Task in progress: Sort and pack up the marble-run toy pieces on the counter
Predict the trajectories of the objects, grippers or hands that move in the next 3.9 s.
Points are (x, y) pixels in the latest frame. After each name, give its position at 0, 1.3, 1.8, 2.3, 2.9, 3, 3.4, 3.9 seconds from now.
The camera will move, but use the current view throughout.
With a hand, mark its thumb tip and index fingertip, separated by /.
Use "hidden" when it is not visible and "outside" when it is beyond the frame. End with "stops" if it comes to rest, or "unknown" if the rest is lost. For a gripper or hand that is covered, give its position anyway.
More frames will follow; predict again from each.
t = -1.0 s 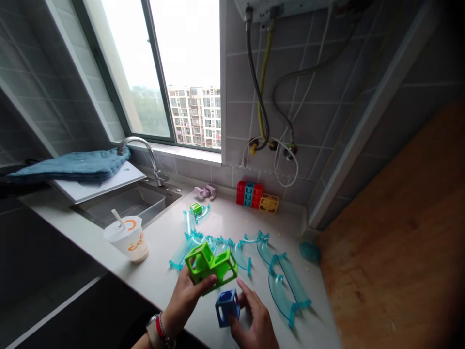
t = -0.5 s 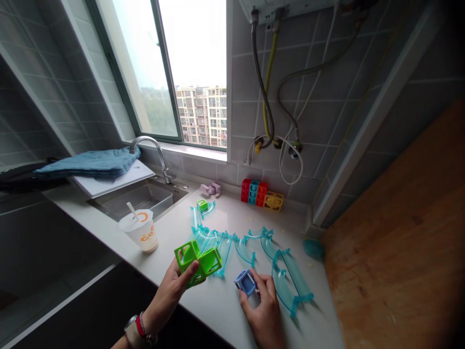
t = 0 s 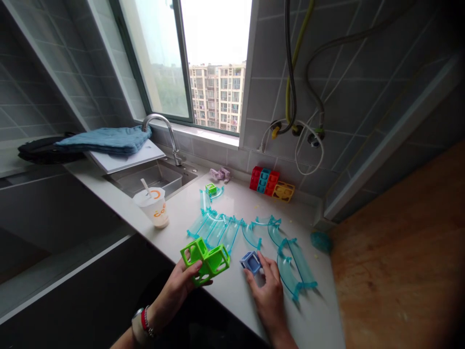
green multi-cube block assembly: (206, 262) (245, 265) (243, 267) (230, 273) stops
left hand: (202, 260)/(205, 246) (250, 283)/(248, 266) (222, 179)/(219, 178) (212, 184)/(209, 181) unknown
right hand: (250, 269)/(257, 252) (249, 279)/(242, 271) (246, 279)/(248, 270) (235, 290)/(243, 265) (237, 286)/(238, 261) stops

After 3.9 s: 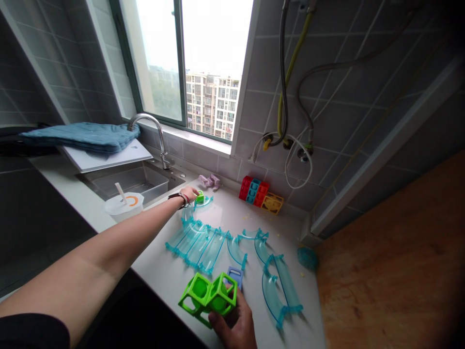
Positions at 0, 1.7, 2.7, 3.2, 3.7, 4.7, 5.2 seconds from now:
green multi-cube block assembly: (209, 297) (209, 299) (210, 302) (203, 310) (213, 305) (216, 305) (219, 308)
single green cube: (200, 197) (199, 193) (128, 313) (172, 268) (206, 262) (212, 264) (215, 272)
left hand: (200, 196)/(198, 194) (204, 195)/(200, 197) (125, 343)/(132, 300) (170, 276)/(180, 261) (195, 260)/(210, 261) (199, 263)/(216, 270) (201, 270)/(218, 278)
right hand: (215, 317)/(221, 282) (215, 317)/(219, 284) (211, 317)/(221, 291) (213, 315)/(214, 300) (227, 303)/(222, 291) (233, 298)/(226, 299) (237, 296)/(229, 303)

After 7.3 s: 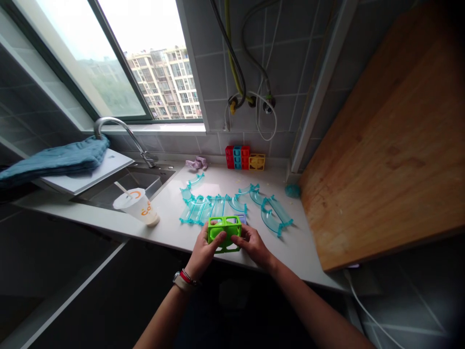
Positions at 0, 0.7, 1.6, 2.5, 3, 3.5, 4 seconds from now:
green multi-cube block assembly: (225, 235) (225, 232) (219, 235) (241, 212) (271, 163) (274, 160) (275, 164)
single green cube: (217, 227) (217, 225) (211, 233) (233, 206) (266, 160) (269, 157) (271, 161)
left hand: (225, 232)/(220, 225) (227, 233)/(221, 221) (217, 247)/(210, 228) (194, 261)/(199, 254) (218, 233)/(222, 233) stops
right hand: (232, 239)/(228, 229) (236, 231)/(232, 231) (230, 242)/(227, 227) (250, 217)/(249, 207) (275, 158)/(278, 158) stops

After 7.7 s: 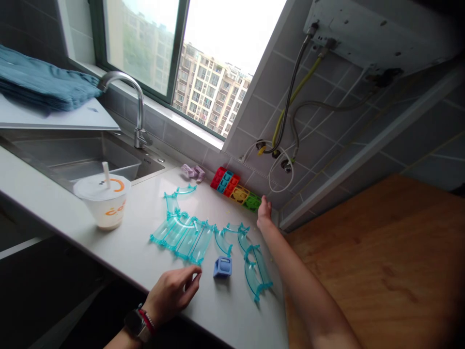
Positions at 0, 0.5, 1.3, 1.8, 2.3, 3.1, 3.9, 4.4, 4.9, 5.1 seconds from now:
curved clear teal track: (187, 191) (187, 191) (187, 191) (190, 193) (212, 212) (215, 219) (240, 269) (239, 285) outside outside
curved clear teal track: (182, 224) (182, 224) (188, 216) (191, 212) (236, 225) (246, 243) (257, 266) (253, 273) (184, 335) (154, 335)
straight clear teal track: (171, 204) (171, 204) (171, 203) (180, 205) (228, 212) (244, 224) (276, 227) (265, 225) (235, 242) (235, 240)
left hand: (198, 277)/(201, 277) (197, 278)/(201, 278) (195, 275)/(196, 281) (198, 273)/(200, 277) (211, 271)/(210, 273) (226, 226)/(218, 224) (268, 270)/(257, 265) (252, 292)/(249, 296) outside outside
right hand: (260, 196)/(263, 196) (189, 219)/(192, 205) (169, 212)/(178, 208) (179, 207)/(185, 208) (237, 218)/(230, 220) (261, 229)/(246, 232) (284, 242)/(272, 236) (276, 243)/(261, 236) (233, 247)/(235, 240) (235, 249)/(236, 242)

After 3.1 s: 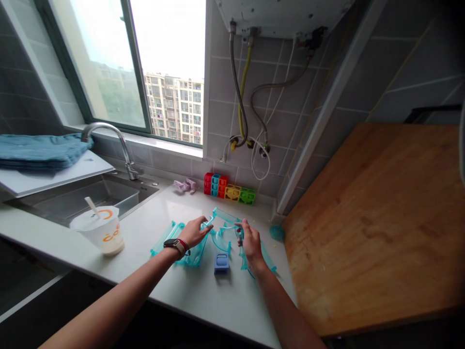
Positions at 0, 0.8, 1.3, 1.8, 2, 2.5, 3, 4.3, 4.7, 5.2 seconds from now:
curved clear teal track: (209, 222) (238, 261) (236, 275) outside outside outside outside (224, 236) (237, 238) (237, 240)
curved clear teal track: (239, 236) (254, 254) (247, 261) (182, 330) (150, 335) (138, 342) (174, 337) (228, 236) (245, 241) (243, 242)
straight clear teal track: (227, 218) (258, 212) (243, 213) (223, 237) (220, 235) (218, 250) (218, 250) hidden hidden hidden
left hand: (216, 225)/(210, 225) (255, 254)/(244, 253) (241, 277)/(236, 281) (158, 345)/outside outside/(135, 348) outside/(128, 342) (140, 347)/(155, 343) (217, 240)/(222, 213) (237, 238)/(243, 218) (232, 242)/(237, 219)
right hand: (245, 219)/(235, 225) (271, 225)/(260, 222) (261, 227)/(247, 225) (225, 242)/(228, 235) (226, 244)/(229, 237) (160, 341)/(151, 329) (178, 341)/(173, 306) (228, 237)/(229, 220) (247, 242)/(248, 224) (243, 242)/(245, 224)

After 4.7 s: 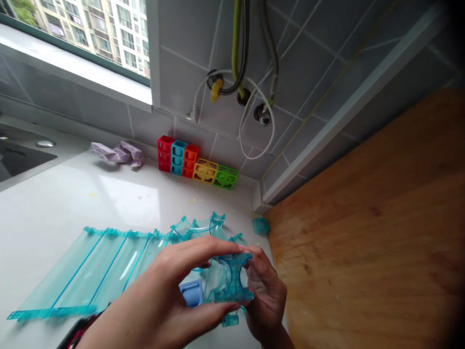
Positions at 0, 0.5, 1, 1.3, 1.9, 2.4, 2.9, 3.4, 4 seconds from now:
curved clear teal track: (221, 278) (221, 283) (217, 296) (202, 271) (220, 242) (221, 246) (220, 242) (220, 244) (234, 252)
curved clear teal track: (237, 282) (234, 289) (233, 300) (215, 292) (228, 250) (227, 255) (226, 251) (226, 252) (239, 261)
left hand: (229, 300)/(241, 252) (216, 305)/(228, 254) (218, 313)/(234, 268) (202, 290)/(203, 244) (208, 264)/(213, 227) (202, 254)/(207, 232) (205, 253)/(206, 223) (204, 257)/(210, 230) (210, 274)/(225, 243)
right hand: (246, 301)/(245, 258) (240, 307)/(241, 261) (236, 326)/(235, 261) outside/(209, 258) (231, 262)/(248, 235) (230, 273)/(261, 248) (227, 273)/(255, 249) (232, 270)/(254, 243) (247, 271)/(257, 239)

